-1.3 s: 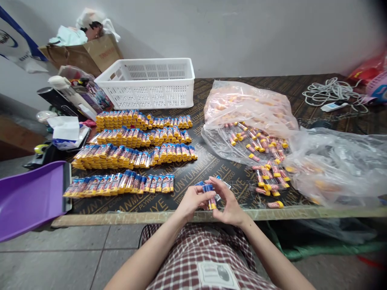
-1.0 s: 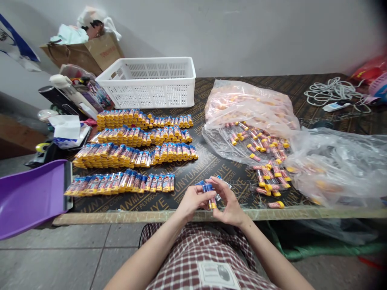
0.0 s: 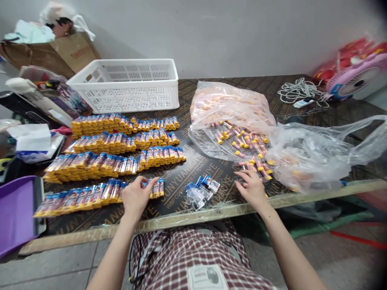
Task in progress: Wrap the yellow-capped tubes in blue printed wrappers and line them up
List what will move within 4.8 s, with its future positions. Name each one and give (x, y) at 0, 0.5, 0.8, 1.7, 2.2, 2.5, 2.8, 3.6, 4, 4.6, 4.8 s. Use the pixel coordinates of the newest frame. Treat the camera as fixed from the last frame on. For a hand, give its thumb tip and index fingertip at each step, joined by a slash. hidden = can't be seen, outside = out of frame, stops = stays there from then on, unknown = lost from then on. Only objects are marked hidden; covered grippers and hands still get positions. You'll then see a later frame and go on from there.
yellow-capped tube: hidden (243, 182) (226, 180) (197, 188) (200, 198) (202, 202) (203, 202) (171, 190) (142, 192) hidden hidden
blue printed wrapper: hidden (193, 192) (193, 186) (186, 181) (198, 188) (200, 191) (200, 191) (169, 183) (141, 185) hidden hidden
left hand: (159, 179)/(151, 184) (190, 189)/(187, 189) (193, 183)/(187, 184) (186, 176)/(185, 179) (201, 190)/(200, 193) (204, 193)/(201, 199) (205, 195)/(202, 199) (174, 185)/(170, 190) (145, 183)/(139, 189) (194, 193)/(190, 191) (193, 191)/(193, 193)
right hand: (237, 182)/(233, 174) (240, 183)/(238, 179) (225, 182)/(224, 176) (207, 197)/(201, 188) (206, 204)/(204, 179) (207, 208)/(202, 181) (207, 209)/(203, 181) (208, 199)/(215, 170) (216, 189)/(217, 170) (243, 175)/(248, 169) (243, 174)/(245, 173)

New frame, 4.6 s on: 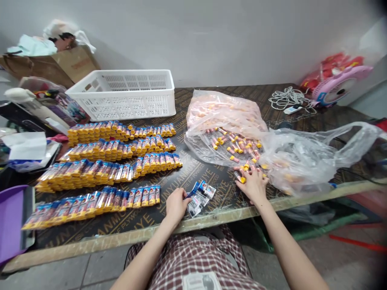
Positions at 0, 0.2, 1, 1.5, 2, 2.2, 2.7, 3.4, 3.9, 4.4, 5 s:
yellow-capped tube: (240, 177) (242, 178) (213, 185) (205, 188) (200, 191) (194, 194) (195, 198) (201, 208) (201, 209) (137, 198) hidden
blue printed wrapper: (191, 198) (192, 198) (190, 197) (186, 185) (184, 185) (185, 188) (190, 190) (198, 198) (197, 197) (138, 189) hidden
left hand: (190, 199)/(187, 198) (189, 197)/(189, 199) (186, 194)/(188, 195) (185, 185)/(182, 184) (179, 181)/(178, 186) (180, 180)/(180, 185) (194, 191)/(193, 188) (204, 201)/(204, 203) (203, 200)/(203, 204) (147, 189)/(138, 195) (187, 197)/(185, 193)
right hand: (239, 180)/(243, 174) (238, 179)/(241, 178) (215, 188)/(213, 182) (212, 194)/(210, 188) (208, 201)/(204, 193) (204, 202)/(199, 197) (203, 202)/(202, 187) (205, 216)/(200, 189) (203, 216)/(202, 188) (227, 172)/(231, 166) (227, 185)/(226, 178)

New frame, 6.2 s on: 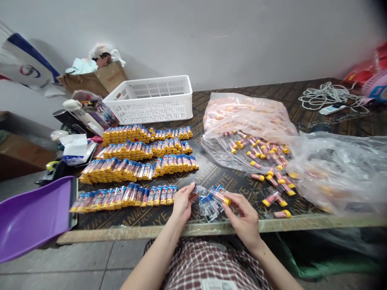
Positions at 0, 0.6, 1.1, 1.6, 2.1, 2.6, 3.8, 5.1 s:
yellow-capped tube: (221, 197) (208, 198) (213, 212) (214, 216) (182, 200) hidden hidden hidden
blue printed wrapper: (201, 190) (198, 190) (210, 201) (211, 204) (182, 191) hidden hidden hidden
yellow-capped tube: (258, 177) (258, 177) (258, 177) (258, 177) (253, 185) (251, 189) (231, 193) (210, 211)
left hand: (196, 183)/(195, 186) (198, 185)/(196, 186) (215, 204)/(216, 205) (217, 208)/(216, 209) (188, 195)/(181, 192) (156, 186)/(149, 187) (206, 195)/(201, 193) (214, 200)/(215, 201)
right hand: (226, 205)/(223, 197) (218, 211)/(212, 201) (218, 220)/(212, 194) (220, 224)/(212, 195) (233, 188)/(237, 170) (249, 189)/(248, 183) (234, 199)/(232, 191) (218, 215)/(214, 191)

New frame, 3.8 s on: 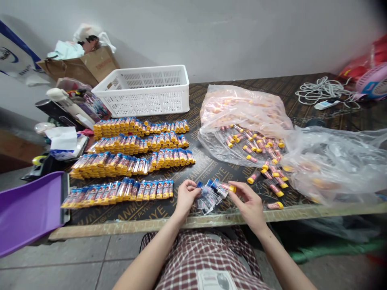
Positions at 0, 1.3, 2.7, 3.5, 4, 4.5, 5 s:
yellow-capped tube: (228, 187) (207, 205) (190, 202) hidden hidden hidden hidden
blue printed wrapper: (203, 188) (204, 193) (194, 191) hidden hidden hidden hidden
yellow-capped tube: (253, 176) (253, 176) (253, 176) (253, 179) (253, 180) (231, 189) (227, 191)
left hand: (202, 189)/(198, 187) (211, 194)/(211, 194) (199, 192)/(194, 192) (173, 179)/(163, 178) (204, 196)/(201, 196) (200, 194)/(200, 195) (199, 194)/(199, 194)
right hand: (230, 192)/(229, 185) (214, 208)/(210, 185) (210, 211)/(213, 180) (249, 183)/(243, 174) (247, 182)/(246, 175) (226, 192)/(226, 188) (224, 194)/(224, 189)

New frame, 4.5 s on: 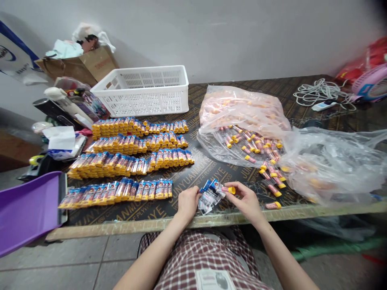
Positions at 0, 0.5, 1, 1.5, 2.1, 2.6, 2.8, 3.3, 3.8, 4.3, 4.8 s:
yellow-capped tube: (229, 189) (225, 191) (218, 188) (216, 187) (206, 201) (211, 209) (211, 208) (207, 207) hidden hidden hidden
blue printed wrapper: (204, 196) (203, 195) (198, 183) (199, 182) (203, 191) (208, 198) (208, 197) (205, 195) (151, 183) hidden hidden
left hand: (199, 194)/(199, 195) (198, 194)/(198, 194) (197, 181)/(194, 181) (195, 179)/(194, 183) (207, 189)/(206, 188) (216, 201)/(214, 198) (216, 201)/(214, 198) (212, 198)/(209, 197) (158, 183)/(149, 181) (201, 194)/(197, 191) (197, 192)/(197, 195)
right hand: (225, 192)/(225, 188) (223, 194)/(222, 189) (224, 194)/(222, 189) (222, 197)/(219, 189) (214, 206)/(211, 186) (215, 215)/(209, 190) (215, 215)/(210, 189) (209, 213)/(208, 186) (260, 179)/(268, 173) (258, 187)/(255, 182) (253, 186)/(259, 193)

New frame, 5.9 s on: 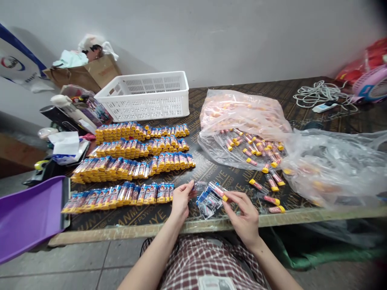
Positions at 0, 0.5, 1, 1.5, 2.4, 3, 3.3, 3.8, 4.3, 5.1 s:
yellow-capped tube: (218, 192) (206, 200) (212, 210) (214, 213) (156, 195) hidden hidden hidden hidden hidden
blue printed wrapper: (200, 186) (196, 186) (209, 198) (211, 201) (156, 187) hidden hidden hidden hidden hidden
yellow-capped tube: (256, 185) (256, 185) (256, 185) (256, 185) (256, 185) (256, 185) (255, 182) (247, 186) (232, 192) (216, 195)
blue printed wrapper: hidden hidden hidden hidden hidden hidden (203, 201) (203, 198) (202, 195) (199, 188)
left hand: (195, 182)/(195, 187) (202, 187)/(196, 182) (216, 203)/(215, 204) (217, 205)/(216, 206) (164, 188)/(157, 189) (178, 188)/(174, 190) (205, 200)/(199, 198) (199, 195)/(200, 197) (195, 196)/(197, 195) (195, 181)/(193, 189)
right hand: (226, 203)/(223, 195) (218, 208)/(210, 204) (217, 216)/(213, 189) (219, 222)/(213, 192) (223, 200)/(227, 178) (249, 186)/(250, 178) (253, 183)/(253, 174) (239, 186)/(240, 180) (228, 192)/(228, 190) (223, 205)/(218, 196)

